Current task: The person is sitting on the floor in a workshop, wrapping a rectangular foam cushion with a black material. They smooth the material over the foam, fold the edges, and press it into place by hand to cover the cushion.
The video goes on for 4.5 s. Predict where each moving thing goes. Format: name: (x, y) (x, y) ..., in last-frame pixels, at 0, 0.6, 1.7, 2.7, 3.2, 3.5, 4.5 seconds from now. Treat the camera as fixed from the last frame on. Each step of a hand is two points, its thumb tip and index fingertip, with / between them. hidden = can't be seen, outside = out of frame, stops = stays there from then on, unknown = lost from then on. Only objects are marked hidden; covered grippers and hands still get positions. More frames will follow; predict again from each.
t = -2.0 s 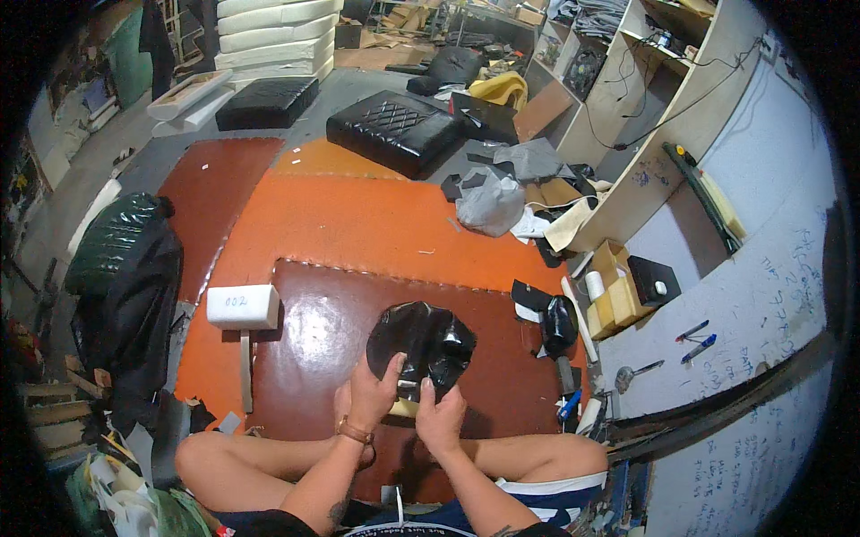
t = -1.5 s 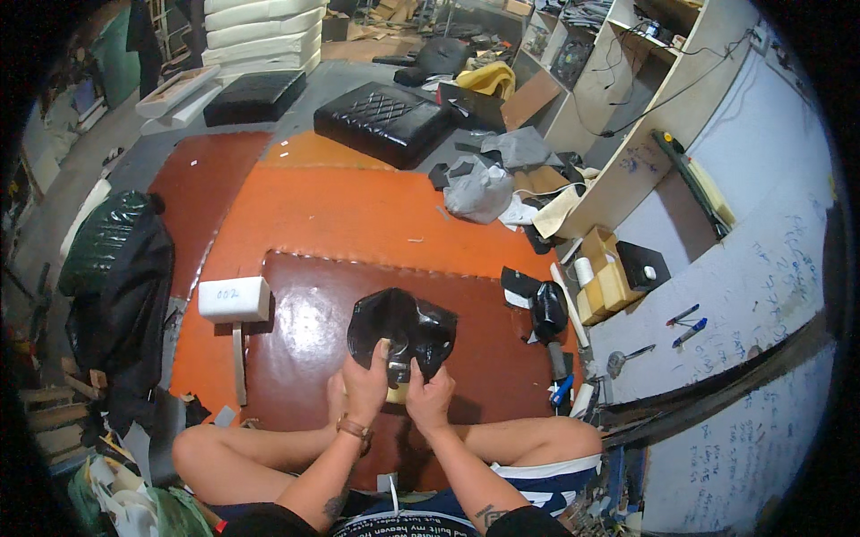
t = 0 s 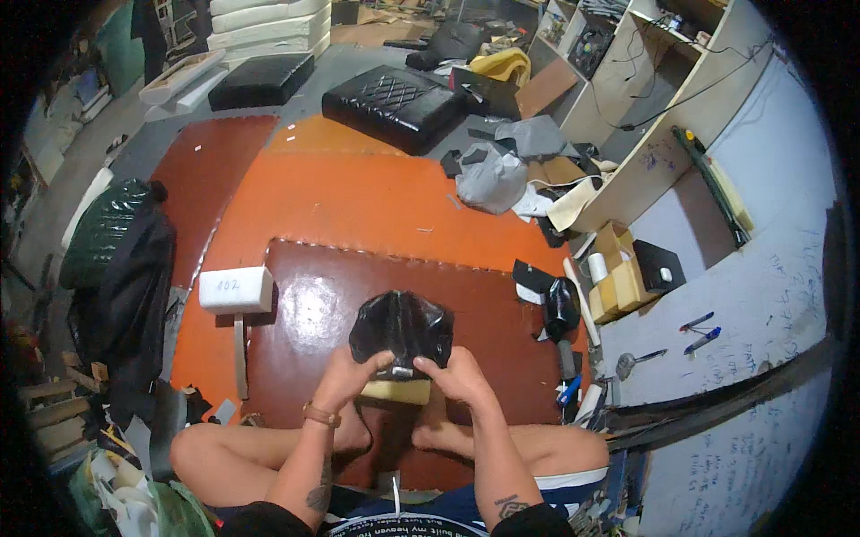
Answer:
black leather cover: (400, 330) (399, 324) (397, 324) (425, 496) (425, 496) (425, 496) (316, 246)
yellow foam cushion with metal bar: (396, 391) (390, 387) (389, 387) (350, 299) stops
left hand: (389, 355)/(383, 353) (380, 352)/(366, 352) (381, 360)/(369, 359) (141, 397)/(152, 403) (166, 389)/(174, 390) (196, 386)/(201, 386) (353, 367)/(349, 358)
right hand: (413, 362)/(423, 361) (402, 361)/(415, 363) (401, 366)/(417, 366) (428, 380)/(427, 364) (520, 443)/(524, 435) (515, 451)/(517, 448) (389, 353)/(389, 334)

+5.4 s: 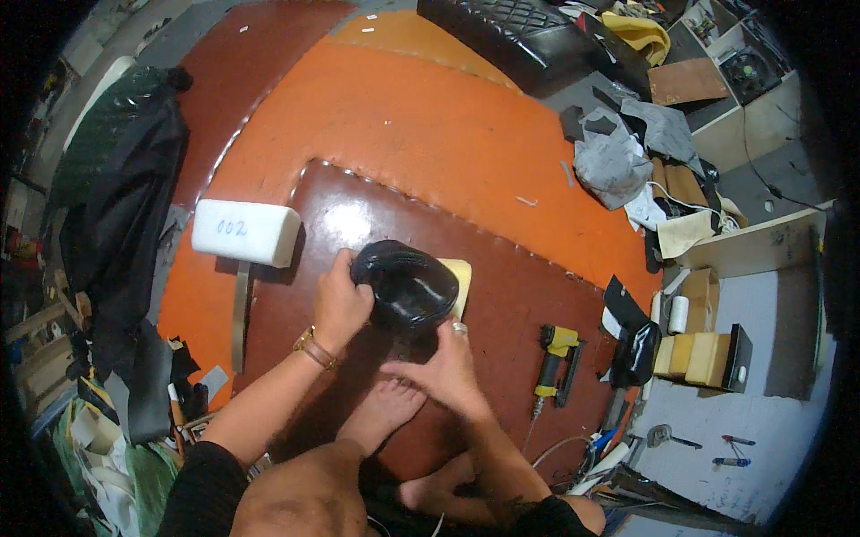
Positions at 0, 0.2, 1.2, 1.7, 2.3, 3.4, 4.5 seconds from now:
black leather cover: (404, 286) (405, 294) (323, 415) (462, 365) (476, 356) (486, 359) (444, 360)
yellow foam cushion with metal bar: (454, 285) (372, 267) (390, 300) (398, 317) (398, 315) (401, 317) (378, 343)
left hand: (364, 280)/(362, 262) (390, 306)/(382, 283) (364, 344)/(356, 308) (356, 332)/(366, 325) (386, 336)/(368, 299) (376, 330)/(377, 307) (413, 317)/(401, 294)
right hand: (401, 344)/(424, 315) (441, 311)/(460, 299) (409, 322)/(408, 300) (393, 368)/(408, 366) (402, 361)/(408, 352) (405, 355)/(413, 348) (416, 336)/(413, 330)

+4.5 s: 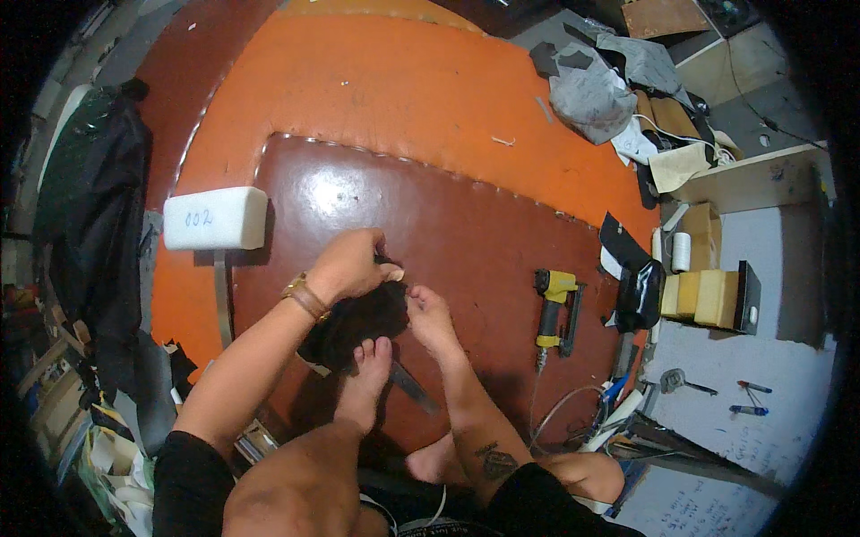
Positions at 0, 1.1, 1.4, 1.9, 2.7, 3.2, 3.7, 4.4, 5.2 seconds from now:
black leather cover: (357, 322) (359, 305) (377, 297) (371, 296) (366, 300) (364, 304) (371, 296) (367, 300) (364, 296)
yellow foam cushion with metal bar: (360, 311) (333, 328) (323, 308) (319, 305) (330, 336) (328, 348) stops
left hand: (390, 278)/(376, 257) (367, 280)/(357, 274) (354, 297)/(355, 276) (348, 293)/(348, 277) (340, 268)/(341, 260) (343, 276)/(344, 259) (347, 266)/(346, 255) (346, 263)/(345, 255) (352, 258)/(344, 254)
right hand: (402, 299)/(398, 293) (380, 265)/(373, 260) (387, 289)/(383, 261) (386, 277)/(373, 257) (384, 263)/(379, 263) (386, 269)/(379, 259) (393, 259)/(389, 260) (409, 291)/(404, 285) (400, 299)/(403, 279)

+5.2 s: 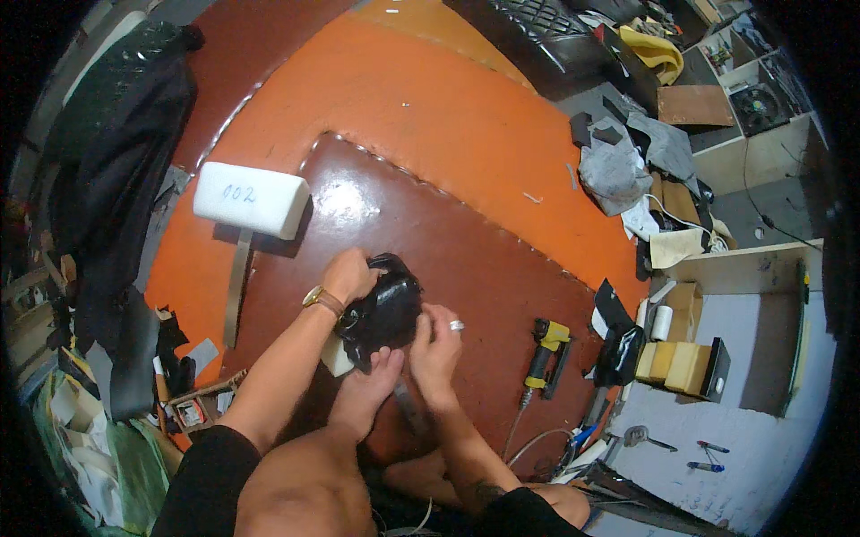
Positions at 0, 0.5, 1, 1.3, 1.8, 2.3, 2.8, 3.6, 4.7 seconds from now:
black leather cover: (382, 310) (378, 312) (404, 301) (447, 311) (410, 362) (411, 359) (411, 355) (413, 348) (396, 358)
yellow foam cushion with metal bar: (341, 352) (338, 350) (349, 304) (415, 261) (397, 308) (402, 312) (405, 308) (406, 296) (406, 311)
left hand: (377, 271)/(368, 266) (380, 272)/(364, 264) (309, 311)/(330, 308) (400, 281)/(388, 256) (375, 366)/(381, 344) (368, 354)/(366, 343) (391, 328)/(398, 301) (383, 322)/(381, 308) (382, 335)/(382, 322)
right hand: (418, 320)/(424, 302) (397, 279)/(403, 263) (441, 261)/(440, 258) (489, 315)/(475, 312) (434, 365)/(426, 325) (427, 389)/(432, 391) (412, 369)/(425, 363) (420, 315)/(423, 301) (412, 324)/(432, 304)

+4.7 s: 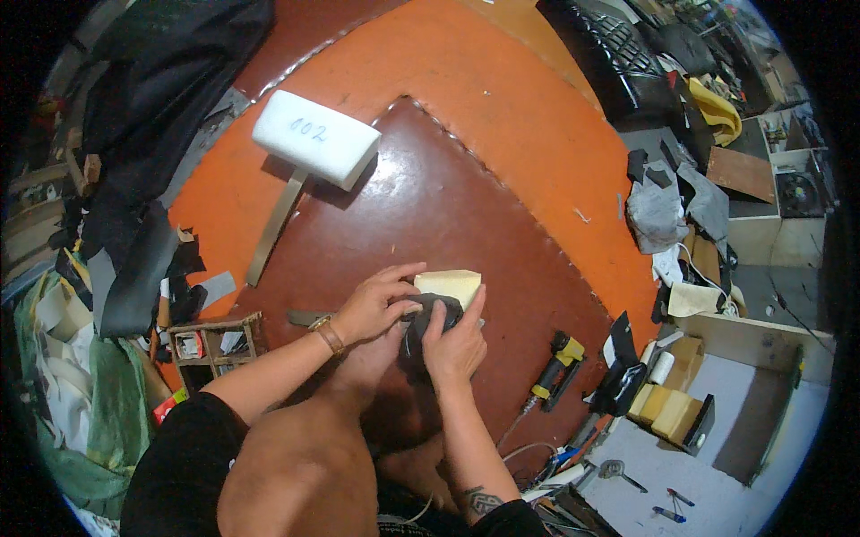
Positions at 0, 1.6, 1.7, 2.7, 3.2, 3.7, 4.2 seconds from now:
black leather cover: (425, 336) (446, 340) (447, 339) (456, 340) (445, 336) stops
left hand: (416, 310)/(418, 297) (424, 293)/(424, 284) (425, 292)/(425, 280) (449, 304)/(465, 266) (413, 284)/(407, 254) (425, 307)/(423, 286) (412, 285)/(412, 273)
right hand: (449, 305)/(472, 290) (464, 289)/(467, 281) (465, 287)/(467, 280) (481, 351)/(500, 326) (451, 300)/(451, 283) (450, 292)/(437, 283) (432, 276)/(437, 271)

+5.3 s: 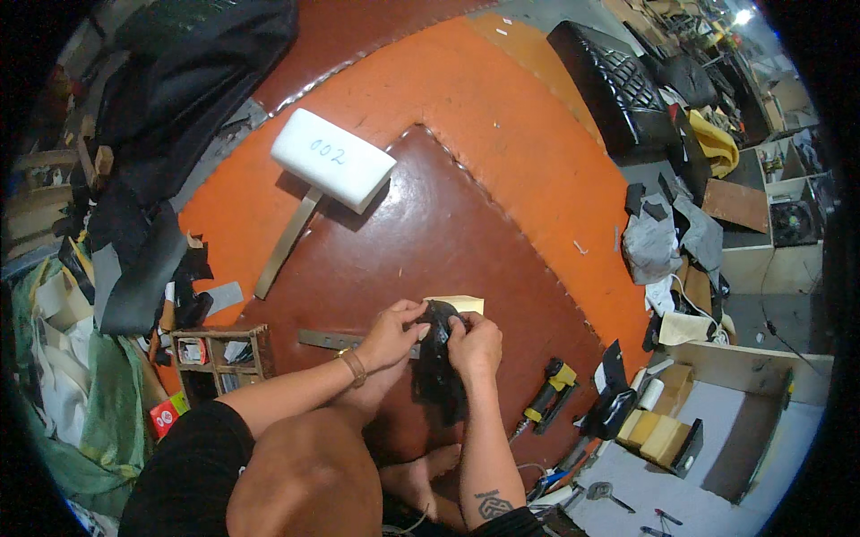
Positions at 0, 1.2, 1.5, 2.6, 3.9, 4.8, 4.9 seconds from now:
black leather cover: (438, 360) (434, 366) (440, 368) (444, 363) (445, 364) (444, 342) (445, 340)
yellow foam cushion with metal bar: (453, 311) (450, 314) (455, 313) (459, 317) (446, 351) (433, 326) (434, 324)
left hand: (427, 327)/(429, 305) (424, 324)/(438, 310) (433, 320)/(456, 311) (443, 324)/(454, 313) (458, 346)/(466, 314) (441, 408)/(465, 392) (453, 396)/(471, 379)
right hand: (451, 321)/(462, 320) (461, 321)/(465, 316) (462, 319)/(467, 315) (461, 352)/(475, 323) (465, 309)/(464, 307) (468, 352)/(477, 353) (469, 352)/(475, 353)

